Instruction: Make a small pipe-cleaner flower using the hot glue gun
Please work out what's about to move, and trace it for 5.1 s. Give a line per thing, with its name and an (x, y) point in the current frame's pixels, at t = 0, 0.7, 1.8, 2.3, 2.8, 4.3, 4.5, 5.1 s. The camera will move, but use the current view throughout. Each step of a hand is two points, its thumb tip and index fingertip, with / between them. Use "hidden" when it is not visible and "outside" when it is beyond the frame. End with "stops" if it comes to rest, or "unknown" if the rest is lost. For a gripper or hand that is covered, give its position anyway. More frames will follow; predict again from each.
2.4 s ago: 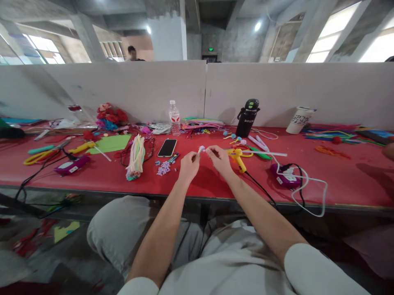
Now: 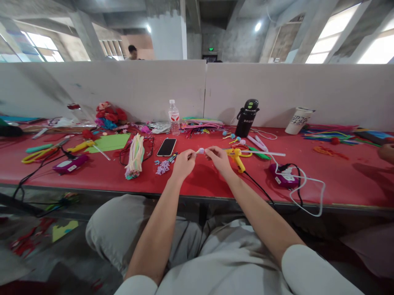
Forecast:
small lilac pipe-cleaner flower: (201, 151) (201, 152) (198, 154) (198, 154) (198, 155) (180, 146) (177, 145) (175, 145)
yellow hot glue gun: (236, 156) (236, 156) (224, 151) (220, 155) (220, 155) (233, 155) stops
left hand: (195, 154)/(198, 158) (195, 155)/(198, 158) (194, 156)/(196, 158) (194, 156)/(195, 157) (195, 156)/(196, 157) (174, 148)/(175, 149) (171, 147)/(172, 147) (169, 147)/(171, 148)
right hand: (206, 150)/(206, 152) (207, 149)/(208, 152) (220, 156)/(219, 157) (216, 161)/(217, 164) (216, 161)/(220, 166) (224, 177)/(226, 179) (195, 176)/(195, 177) (172, 163)/(173, 165)

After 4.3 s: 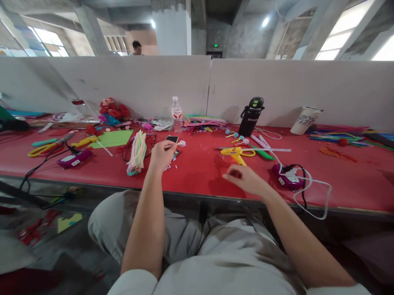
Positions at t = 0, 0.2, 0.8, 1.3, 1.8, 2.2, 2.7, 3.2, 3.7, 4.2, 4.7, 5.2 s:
small lilac pipe-cleaner flower: (182, 143) (179, 142) (177, 143) (177, 142) (186, 144) (192, 146) (197, 146) (203, 147) stops
right hand: (225, 176)/(228, 178) (197, 174)/(196, 175) (173, 161)/(174, 163) (178, 160)/(179, 162) (201, 154)/(201, 150) (202, 155)/(201, 152) (199, 154)/(201, 155) (200, 152)/(202, 155) (201, 152)/(200, 156) (202, 153)/(202, 155) (210, 146)/(209, 148) (207, 148)/(207, 150)

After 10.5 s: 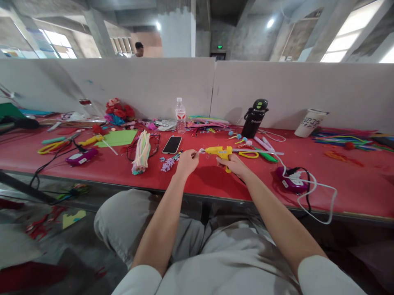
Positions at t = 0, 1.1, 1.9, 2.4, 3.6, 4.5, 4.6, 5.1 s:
small lilac pipe-cleaner flower: (201, 151) (201, 151) (202, 147) (187, 145) (179, 145) (201, 146) stops
yellow hot glue gun: (222, 152) (222, 153) (234, 149) (241, 155) stops
left hand: (199, 154)/(200, 158) (199, 154)/(200, 158) (198, 149)/(199, 156) (184, 149)/(184, 152) (176, 147)/(177, 150) (198, 149)/(199, 154) stops
right hand: (216, 158)/(219, 164) (216, 158)/(220, 163) (228, 155)/(230, 154) (243, 165)/(250, 162) (180, 165)/(180, 165) (201, 156)/(208, 151) stops

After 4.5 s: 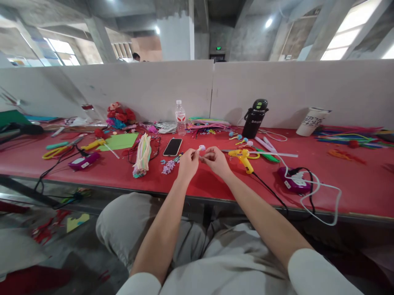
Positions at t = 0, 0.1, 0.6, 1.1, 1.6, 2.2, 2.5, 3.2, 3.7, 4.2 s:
small lilac pipe-cleaner flower: (201, 148) (202, 148) (203, 148) (206, 148) (203, 149) (205, 152) (206, 153) (206, 153) (212, 155) (214, 158)
left hand: (198, 151)/(199, 156) (199, 152)/(200, 157) (200, 151)/(200, 157) (202, 152)/(203, 159) (200, 153)/(202, 154) (200, 155)/(203, 156) (199, 155)/(202, 157) (201, 156)/(203, 157) (208, 157)/(209, 159) (211, 159)/(212, 161)
right hand: (201, 158)/(208, 153) (201, 158)/(208, 153) (203, 156)/(208, 155) (205, 158)/(206, 160) (210, 153)/(210, 155) (209, 153)/(210, 156) (210, 152)/(212, 155) (209, 154)/(212, 156) (216, 158)/(215, 153) (215, 158)/(215, 157)

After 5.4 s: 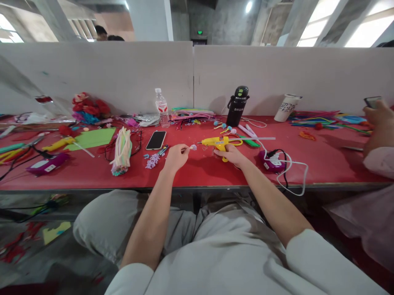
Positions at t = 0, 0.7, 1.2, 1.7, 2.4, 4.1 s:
small lilac pipe-cleaner flower: (193, 147) (194, 148) (194, 149) (194, 149) (197, 145) (201, 137)
left hand: (189, 150)/(191, 151) (190, 150)/(192, 151) (190, 150)/(192, 151) (190, 150)/(191, 152) (192, 147)/(193, 151) (196, 140)/(196, 143)
right hand: (213, 151)/(213, 151) (211, 154)/(214, 157) (211, 154)/(214, 157) (211, 154)/(212, 155) (218, 151)/(222, 147) unknown

